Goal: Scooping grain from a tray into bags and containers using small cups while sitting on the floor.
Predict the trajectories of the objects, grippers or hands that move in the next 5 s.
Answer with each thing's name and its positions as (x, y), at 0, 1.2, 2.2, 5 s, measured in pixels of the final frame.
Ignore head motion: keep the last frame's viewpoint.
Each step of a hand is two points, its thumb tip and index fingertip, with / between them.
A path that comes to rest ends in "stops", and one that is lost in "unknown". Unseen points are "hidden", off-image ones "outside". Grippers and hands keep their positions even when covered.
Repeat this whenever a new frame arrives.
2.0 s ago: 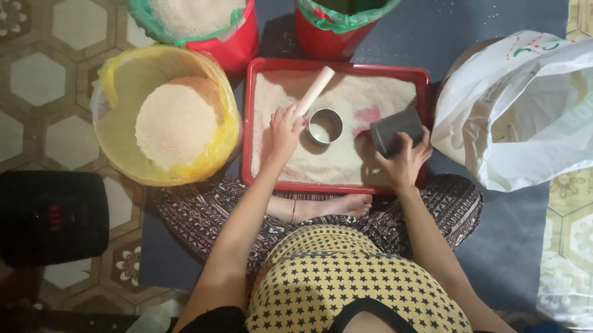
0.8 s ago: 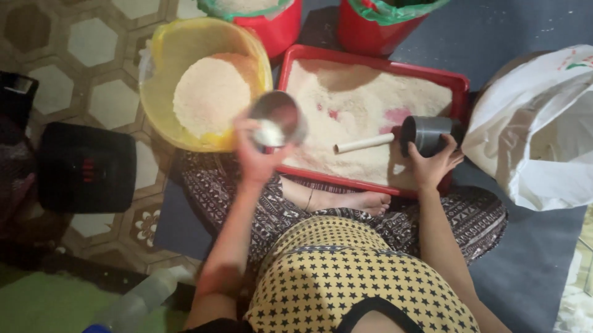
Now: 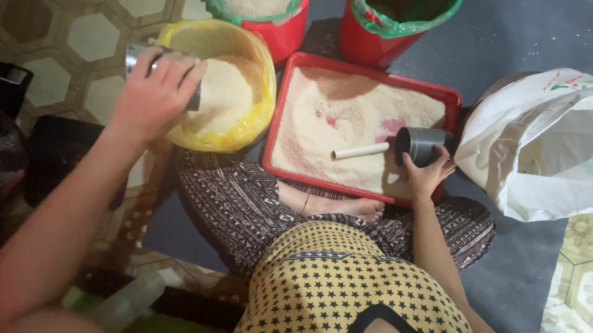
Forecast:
small shiny metal cup: (163, 78) (338, 123) (352, 160) (322, 134)
larger dark gray cup: (423, 147) (427, 149) (391, 132) (409, 142)
white leveling tube: (360, 151) (360, 151) hidden (368, 125)
left hand: (192, 83)/(201, 56) (344, 142)/(334, 105) (359, 179)/(354, 175) (358, 142)/(357, 131)
right hand: (405, 157)/(437, 147) (404, 159)/(442, 148) (369, 152)/(398, 130) (380, 161)/(410, 146)

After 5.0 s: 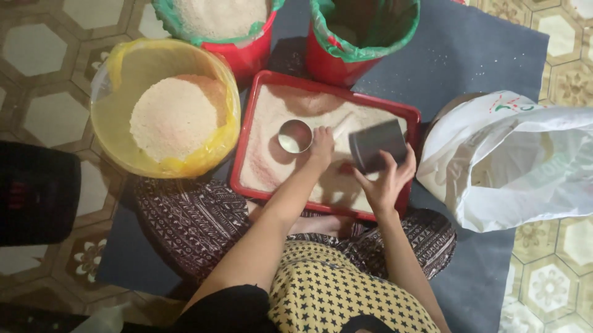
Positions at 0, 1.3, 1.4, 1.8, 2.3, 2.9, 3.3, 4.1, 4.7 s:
small shiny metal cup: (295, 137) (300, 128) (300, 126) (289, 145) (109, 100) (100, 79) (173, 87) (284, 109) (324, 136)
larger dark gray cup: (378, 146) (390, 163) (391, 163) (391, 163) (387, 164) (385, 162) (385, 158) (375, 109) (368, 157)
white leveling tube: (339, 127) (335, 174) stops
left hand: (331, 144)/(329, 133) (317, 149)/(298, 107) (313, 146)/(300, 107) (301, 163)/(270, 121) (165, 115)/(51, 84) (160, 108)/(167, 77) (198, 114)/(203, 63) (299, 118)/(286, 111) (325, 134)/(318, 128)
right hand: (352, 165)/(380, 150) (364, 176)/(394, 164) (365, 176)/(395, 164) (366, 174)/(397, 162) (368, 176)/(397, 162) (366, 174)/(394, 159) (365, 167)/(398, 150) (352, 115)/(379, 98) (362, 162)/(388, 152)

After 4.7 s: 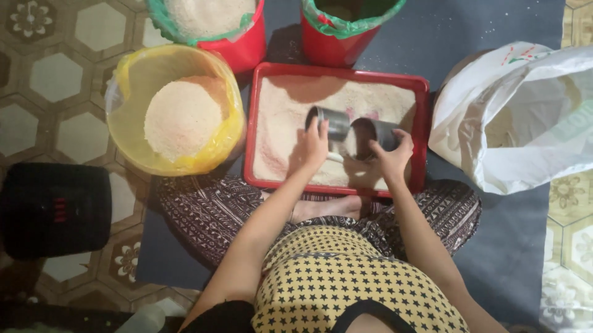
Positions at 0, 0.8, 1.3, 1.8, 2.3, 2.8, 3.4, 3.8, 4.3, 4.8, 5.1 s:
small shiny metal cup: (328, 124) (313, 120) (321, 122) (321, 122) (321, 122) (319, 119) (280, 130) (161, 85) (101, 79) (276, 78) (315, 97)
larger dark gray cup: (373, 139) (340, 91) (370, 102) (401, 138) (402, 137) (398, 139) (400, 138) (398, 138) (396, 137) (399, 131) (390, 113)
white leveling tube: (337, 158) (337, 158) (351, 159) (337, 157) (324, 104) (343, 155) stops
left hand: (328, 121)/(321, 117) (323, 137)/(320, 125) (345, 156)/(344, 156) (332, 159)/(332, 152) (317, 117)/(317, 103) (337, 135)/(320, 99) (310, 147)/(255, 109) (186, 112)/(149, 45) (154, 92)/(150, 60) (291, 102)/(278, 66) (328, 104)/(306, 96)
right hand: (368, 144)/(393, 131) (326, 120)/(341, 89) (353, 130)/(367, 106) (380, 153)/(402, 137) (380, 152)/(405, 136) (379, 153)/(405, 136) (379, 153)/(405, 137) (380, 153)/(404, 132) (379, 153)/(403, 132) (381, 140)/(406, 123) (368, 123)/(397, 108)

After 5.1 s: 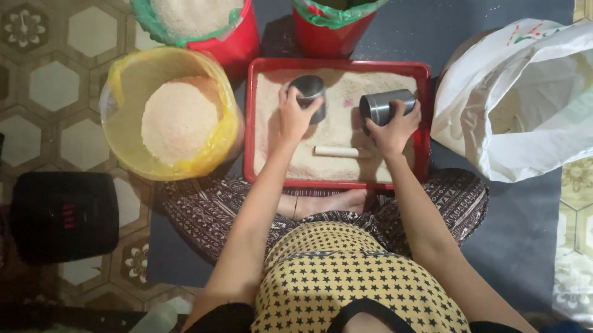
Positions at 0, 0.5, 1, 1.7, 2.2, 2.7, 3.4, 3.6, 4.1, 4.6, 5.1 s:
small shiny metal cup: (308, 97) (319, 126) (306, 93) (317, 121) (317, 121) (317, 121) (314, 117) (305, 125) (148, 121) (97, 103) (208, 82)
larger dark gray cup: (387, 108) (367, 121) (388, 132) (346, 93) (363, 91) (392, 125) (394, 127) (394, 127) (394, 125) (392, 125) (395, 119)
white leveling tube: (341, 152) (341, 152) (341, 152) (341, 152) (337, 144) (337, 123) (339, 147) stops
left hand: (321, 103)/(299, 96) (330, 133)/(326, 130) (316, 101)/(312, 97) (345, 157)/(346, 142) (329, 149)/(327, 137) (326, 133)/(323, 121) (325, 136)/(309, 121) (318, 144)/(296, 125) (174, 130)/(114, 88) (124, 113)/(127, 82) (230, 110)/(203, 55)
right hand: (365, 119)/(393, 103) (347, 136)/(372, 119) (391, 131)/(416, 128) (329, 120)/(341, 96) (347, 119)/(360, 93) (370, 141)/(395, 124) (372, 141)/(403, 125) (373, 141)/(403, 125) (374, 138)/(403, 121) (374, 140)/(402, 119) (374, 134)/(402, 113)

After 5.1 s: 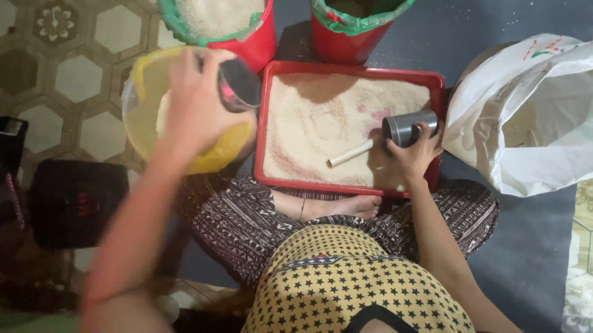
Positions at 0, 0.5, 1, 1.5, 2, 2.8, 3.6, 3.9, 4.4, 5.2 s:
small shiny metal cup: (232, 83) (314, 109) (328, 132) (330, 110) (330, 119) (331, 123) (332, 122) (330, 117) (247, 90) (126, 102)
larger dark gray cup: (410, 129) (382, 98) (380, 132) (395, 118) (368, 88) (400, 122) (405, 132) stops
left hand: (250, 111)/(229, 56) (326, 125)/(310, 109) (339, 137)/(331, 137) (335, 124)/(334, 122) (340, 136)/(333, 125) (310, 151)/(296, 131) (343, 141)/(317, 106) (344, 133)/(319, 99) (263, 112)/(217, 57) (159, 112)/(173, 79)
right hand: (388, 142)/(417, 122) (363, 120)/(384, 96) (364, 145)/(391, 125) (394, 125)/(427, 115) (352, 118)/(369, 90) (378, 140)/(401, 119) (383, 148)/(413, 131) stops

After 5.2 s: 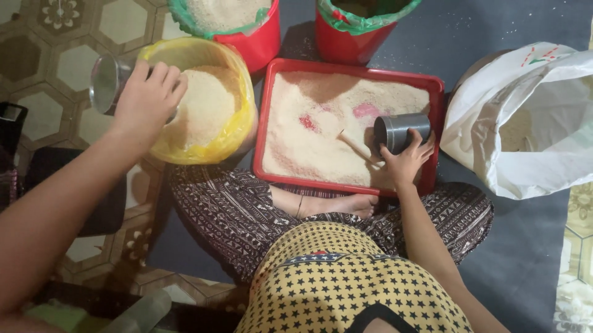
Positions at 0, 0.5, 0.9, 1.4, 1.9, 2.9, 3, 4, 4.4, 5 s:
small shiny metal cup: (128, 89) (291, 84) (321, 113) (319, 122) (344, 128) (334, 119) stops
larger dark gray cup: (402, 132) (404, 132) (405, 131) (377, 102) (386, 140) (367, 88) (362, 89) (399, 140) (400, 139) (409, 139)
white leveling tube: (358, 148) (358, 148) (358, 148) (358, 148) (358, 148) (358, 148) (358, 148) (358, 148) (358, 148) (355, 120)
left hand: (160, 101)/(177, 68) (300, 114)/(290, 68) (329, 131)/(318, 118) (327, 130)/(324, 119) (333, 119)/(329, 116) (332, 133)/(344, 124) (365, 156)/(366, 139) (346, 140)/(321, 104) (347, 138)/(329, 110) (336, 130)/(336, 117)
right hand: (382, 149)/(411, 129) (383, 149)/(412, 128) (383, 146)/(414, 129) (357, 121)/(382, 97) (372, 152)/(401, 131) (353, 115)/(367, 90) (353, 116)/(361, 92) (379, 156)/(404, 137) (380, 155)/(408, 136) (388, 155)/(418, 135)

